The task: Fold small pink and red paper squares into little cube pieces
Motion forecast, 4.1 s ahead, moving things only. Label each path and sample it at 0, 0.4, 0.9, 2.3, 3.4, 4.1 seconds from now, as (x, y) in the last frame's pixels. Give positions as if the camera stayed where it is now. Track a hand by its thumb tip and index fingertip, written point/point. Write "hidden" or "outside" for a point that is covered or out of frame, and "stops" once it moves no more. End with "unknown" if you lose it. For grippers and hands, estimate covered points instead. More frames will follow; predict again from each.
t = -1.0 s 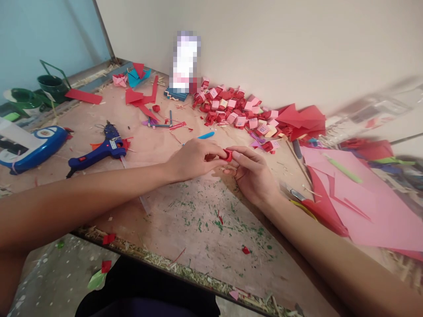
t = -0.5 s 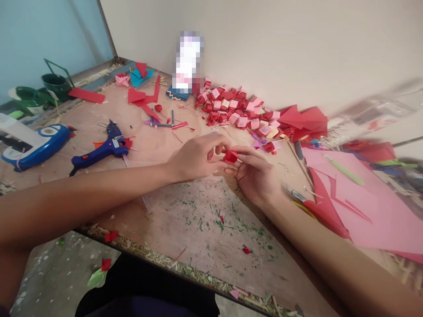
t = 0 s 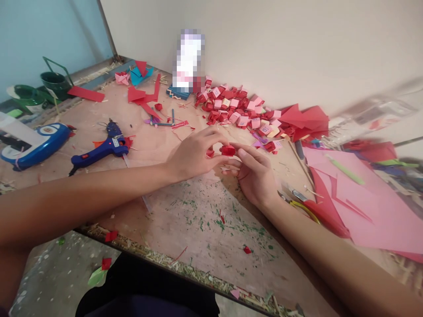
small folded red paper piece: (228, 151) (225, 158) (227, 159) (229, 162) (226, 155) (227, 157)
left hand: (228, 155)/(229, 149) (224, 161)/(226, 157) (224, 162)/(229, 159) (225, 163)/(230, 160) (222, 153)/(229, 152) (224, 155)/(229, 153)
right hand: (234, 149)/(229, 145) (225, 158)/(219, 158) (223, 159)/(220, 159) stops

